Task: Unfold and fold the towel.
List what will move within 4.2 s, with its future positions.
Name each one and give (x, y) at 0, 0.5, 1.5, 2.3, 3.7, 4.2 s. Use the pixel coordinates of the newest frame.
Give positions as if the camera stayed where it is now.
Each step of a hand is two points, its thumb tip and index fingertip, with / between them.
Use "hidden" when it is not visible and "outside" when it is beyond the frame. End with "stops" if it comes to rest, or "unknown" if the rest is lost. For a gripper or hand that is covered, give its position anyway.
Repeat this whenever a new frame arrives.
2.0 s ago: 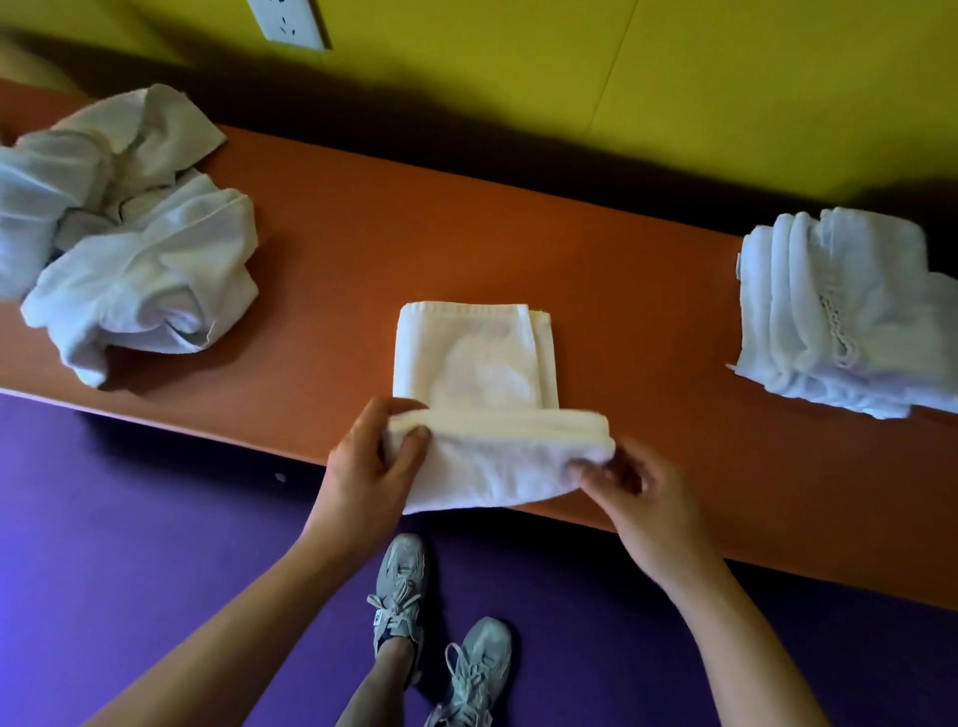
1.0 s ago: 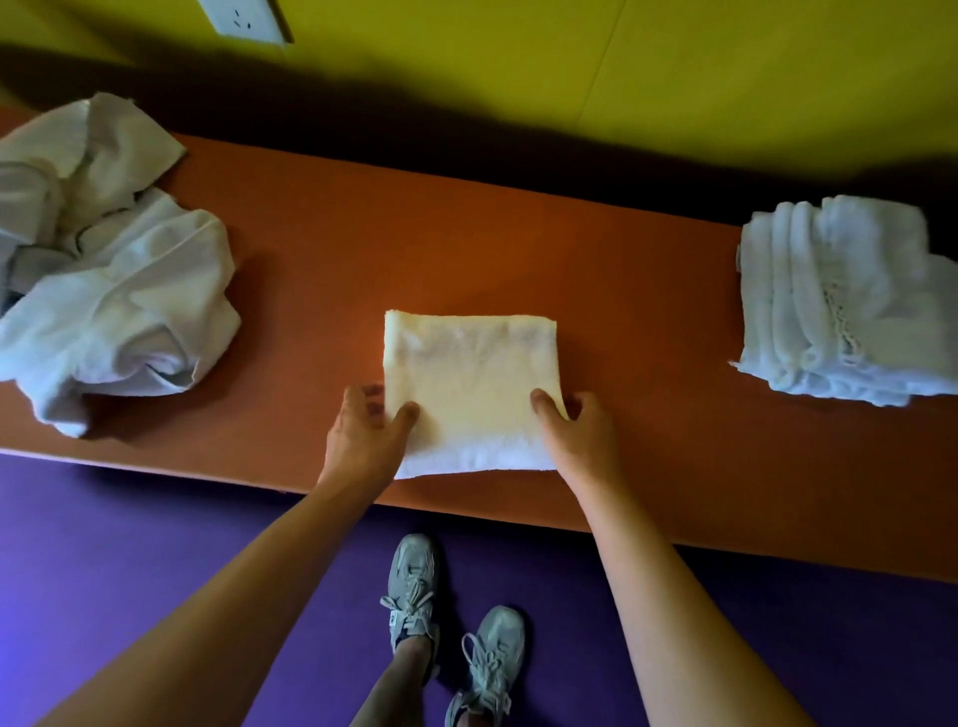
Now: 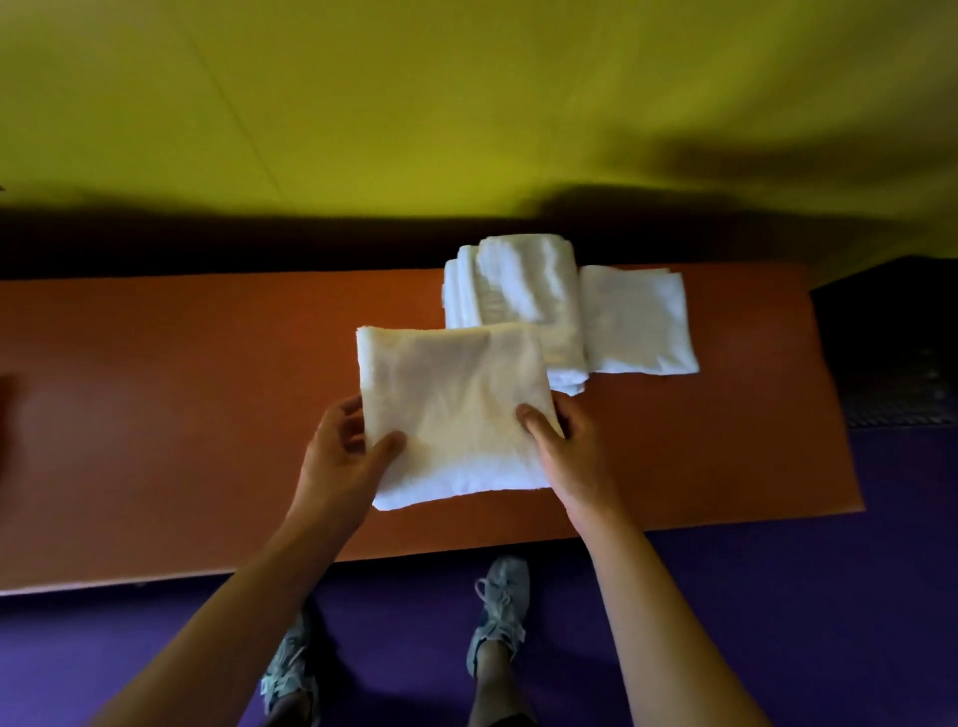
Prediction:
white hand towel: (455, 414) (652, 332) (670, 311) stops
left hand: (399, 432)/(374, 400) (627, 333)/(606, 305) (583, 339)/(576, 298) outside outside outside
right hand: (523, 411)/(517, 406) (716, 328)/(715, 332) (630, 299)/(633, 257) outside outside outside

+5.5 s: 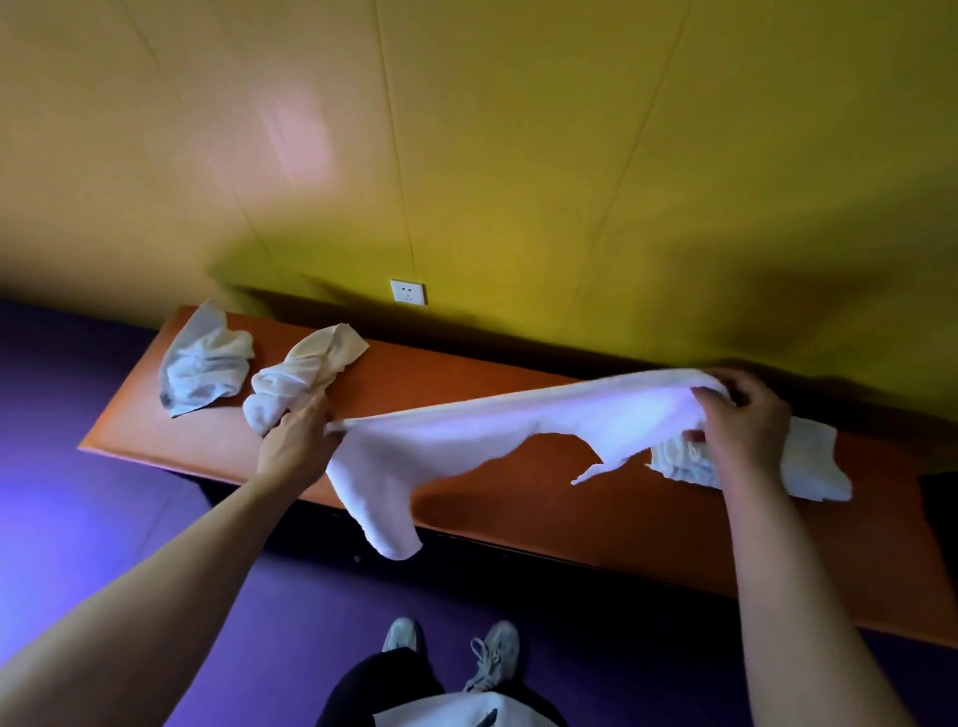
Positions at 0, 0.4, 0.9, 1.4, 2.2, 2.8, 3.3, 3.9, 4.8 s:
white hand towel with label: (501, 424) (527, 497) (486, 443) (481, 425) (496, 430) (510, 434) (514, 434) (421, 424) (417, 436)
left hand: (341, 432)/(328, 425) (291, 484)/(299, 473) (337, 383)/(339, 373) (397, 344)/(394, 338) (547, 526)/(547, 498) (601, 555)/(602, 539) (594, 510)/(583, 523) (396, 486)/(393, 514) (344, 507)/(340, 522)
right hand: (698, 387)/(698, 379) (752, 477)/(767, 467) (656, 423)/(652, 417) (630, 399)/(631, 399) (617, 422)/(624, 407) (629, 407)/(633, 410) (609, 378)/(606, 384) (438, 346)/(433, 352) (463, 458)/(470, 450)

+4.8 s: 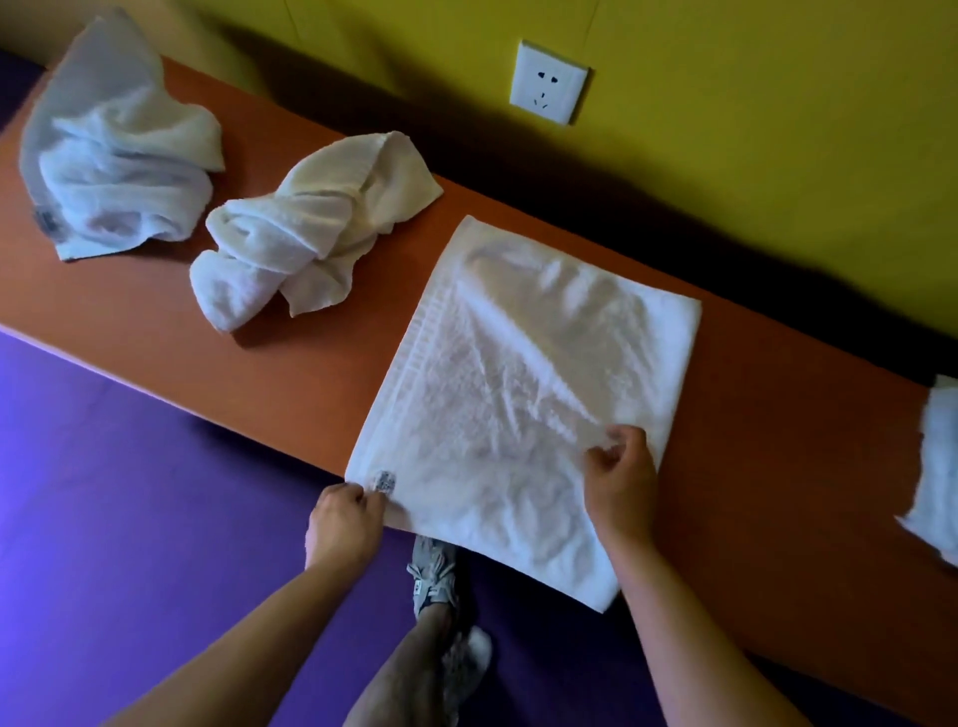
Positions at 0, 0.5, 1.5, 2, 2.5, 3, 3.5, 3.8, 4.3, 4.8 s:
white hand towel with label: (524, 402) (515, 394) (531, 384) (524, 381) (516, 385) (545, 396) (532, 440) (515, 452) (511, 422) (497, 449)
left hand: (371, 492)/(361, 524) (379, 497)/(354, 497) (440, 322)/(430, 315) (467, 341)/(468, 289) (544, 443)/(542, 391) (545, 571)/(544, 496) (494, 573)/(514, 558) (487, 512)/(498, 497) (494, 376)/(478, 337) (480, 432)/(458, 399)
right hand: (595, 452)/(606, 437) (614, 567)/(615, 579) (710, 381)/(699, 384) (667, 372)/(698, 358) (638, 461)/(646, 468) (600, 540)/(596, 545) (613, 587)/(652, 519) (602, 543)/(607, 528) (611, 395)/(624, 393) (586, 457)/(598, 486)

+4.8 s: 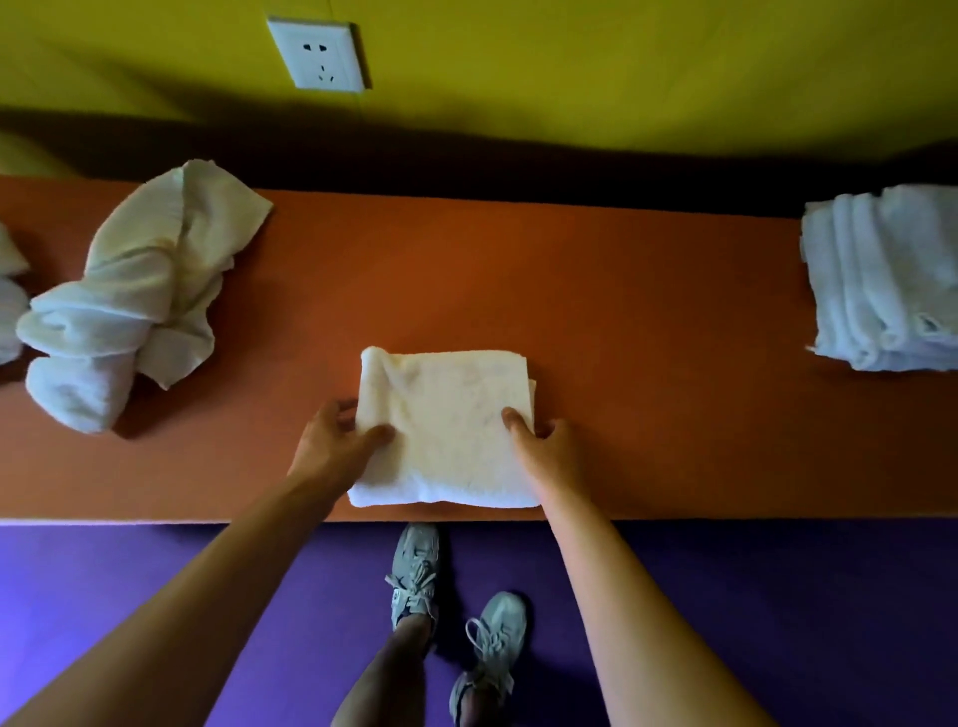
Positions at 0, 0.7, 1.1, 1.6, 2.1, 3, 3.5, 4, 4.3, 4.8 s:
white hand towel with label: (446, 429) (629, 405) (800, 429) (954, 311) (912, 300) outside outside hidden hidden hidden
off-white hand towel: (138, 292) (138, 292) (138, 292) (138, 292) (138, 292) (138, 292) (138, 292) (138, 292) (138, 292) (134, 273)
left hand: (392, 426)/(364, 403) (677, 401)/(649, 358) outside/(936, 382) outside outside outside (596, 426)/(578, 356) (256, 443)/(227, 389) (141, 340)/(121, 309) (123, 268)/(129, 266)
right hand: (505, 408)/(533, 429) (821, 414)/(811, 424) outside outside outside outside (660, 356)/(646, 287) (320, 351)/(304, 296) (238, 274)/(223, 231) (202, 266)/(189, 224)

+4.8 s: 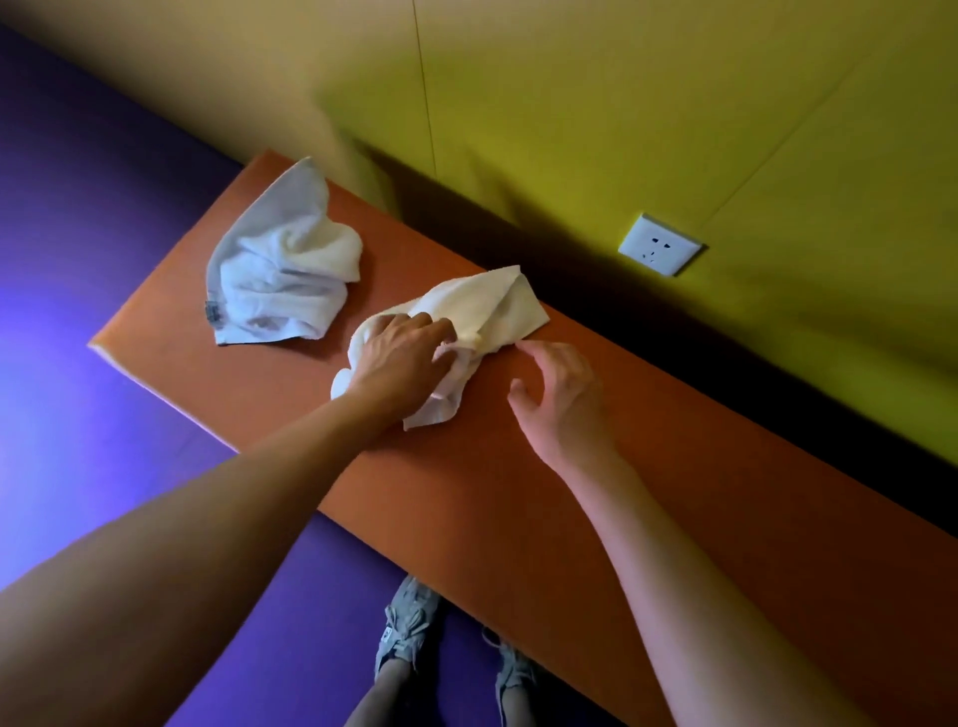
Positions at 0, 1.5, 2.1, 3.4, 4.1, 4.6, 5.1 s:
off-white hand towel: (442, 339) (617, 638) outside (580, 505) (575, 487) (593, 491) (615, 518)
left hand: (454, 348)/(451, 341) (373, 528)/(379, 504) outside (509, 290)/(504, 278) (616, 606)/(632, 547) outside outside
right hand: (514, 381)/(520, 344) outside outside (956, 552)/(946, 534) (879, 581)/(876, 555) (882, 550)/(904, 554) (922, 581)/(917, 578)

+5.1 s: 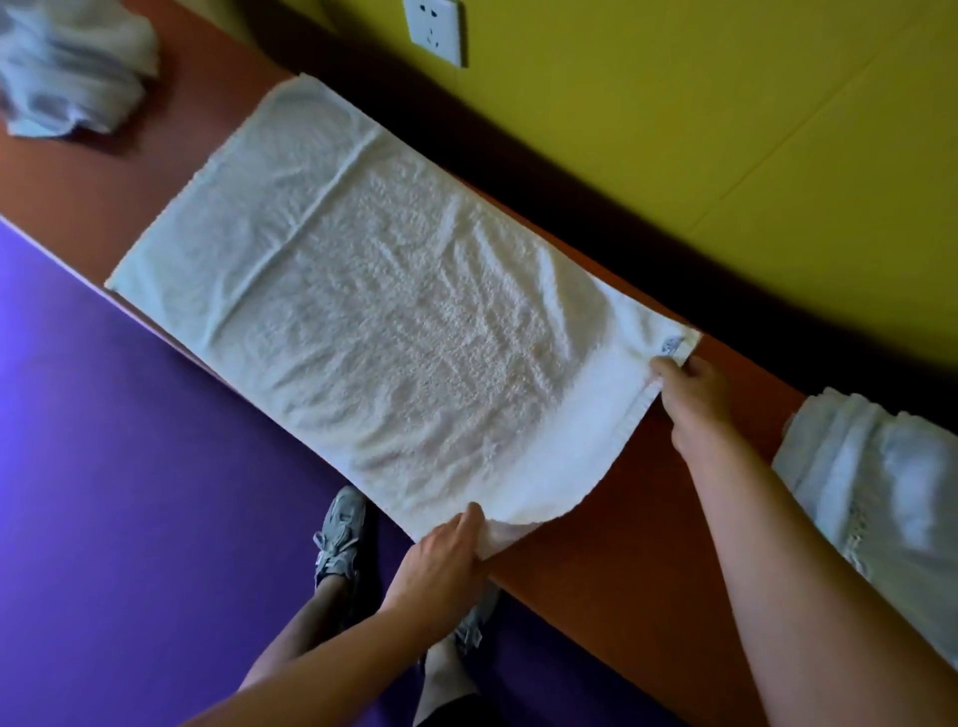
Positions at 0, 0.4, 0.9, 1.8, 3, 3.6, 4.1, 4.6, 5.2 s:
off-white hand towel: (401, 322) (322, 287) (194, 218) (268, 239) (198, 271) (258, 230) (297, 251) (319, 239) (347, 247)
left hand: (486, 545)/(482, 521) (360, 449)/(339, 462) (83, 290)/(105, 305) (107, 263)/(100, 268) (21, 285)/(45, 285) (173, 116)/(177, 130) (238, 195)/(246, 160) (290, 301)/(310, 267) (247, 363)/(287, 317)
right hand: (658, 362)/(656, 361) (568, 200)/(554, 202) (341, 37)/(328, 48) (314, 252)/(328, 243) (303, 386)/(310, 395) (413, 225)/(411, 232) (400, 237)/(419, 216) (395, 289)/(424, 288) (350, 341)/(394, 339)

